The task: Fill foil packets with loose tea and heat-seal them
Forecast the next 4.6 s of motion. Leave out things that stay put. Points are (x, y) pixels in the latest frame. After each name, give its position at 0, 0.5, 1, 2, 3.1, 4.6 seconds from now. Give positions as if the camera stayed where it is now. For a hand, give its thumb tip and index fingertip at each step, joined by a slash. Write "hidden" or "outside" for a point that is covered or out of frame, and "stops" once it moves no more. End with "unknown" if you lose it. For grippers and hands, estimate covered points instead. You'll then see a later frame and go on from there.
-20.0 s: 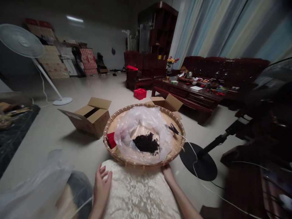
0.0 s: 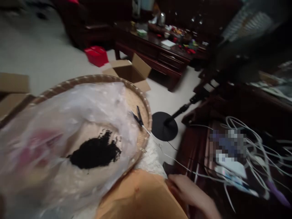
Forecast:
stack of bronze foil packets: hidden (78, 152) (87, 138) (87, 129) (61, 140) (61, 140)
single bronze foil packet: hidden hidden hidden hidden (73, 153) (92, 149)
right hand: (173, 184)/(171, 189) (93, 164)/(78, 169) (85, 133)/(69, 118) (90, 118)/(91, 119) (81, 137)/(82, 138) (90, 153)/(85, 163)

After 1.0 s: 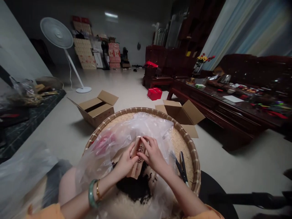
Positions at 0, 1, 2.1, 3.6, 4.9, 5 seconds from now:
stack of bronze foil packets: (137, 158) (136, 147) (127, 149) stops
single bronze foil packet: hidden hidden (128, 164) (139, 171) (119, 165) (120, 165)
left hand: (139, 157)/(139, 141) (134, 145)/(140, 137) (130, 155)/(131, 159) (135, 176)/(139, 164) (119, 171)/(118, 158) (119, 170)/(119, 158)
right hand: (138, 152)/(138, 136) (142, 140)/(142, 141) (138, 156)/(138, 157) (138, 174)/(128, 180) (129, 187)/(120, 177) (130, 183)/(125, 180)

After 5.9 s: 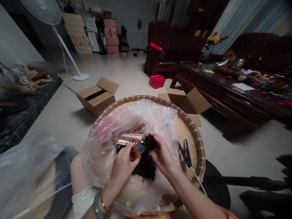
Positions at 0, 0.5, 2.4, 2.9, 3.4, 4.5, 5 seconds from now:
single bronze foil packet: (136, 151) (134, 152) (138, 155) (140, 155) (145, 159) (145, 164) (144, 159)
loose dark tea leaves: (150, 143) (141, 145) (151, 165) stops
left hand: (136, 155)/(135, 144) (135, 155)/(134, 143) (140, 157)/(138, 149) (143, 156)/(142, 146) (148, 164)/(144, 150) (140, 175)/(142, 168) (148, 170)/(146, 163)
right hand: (154, 137)/(152, 135) (152, 138)/(139, 137) unknown

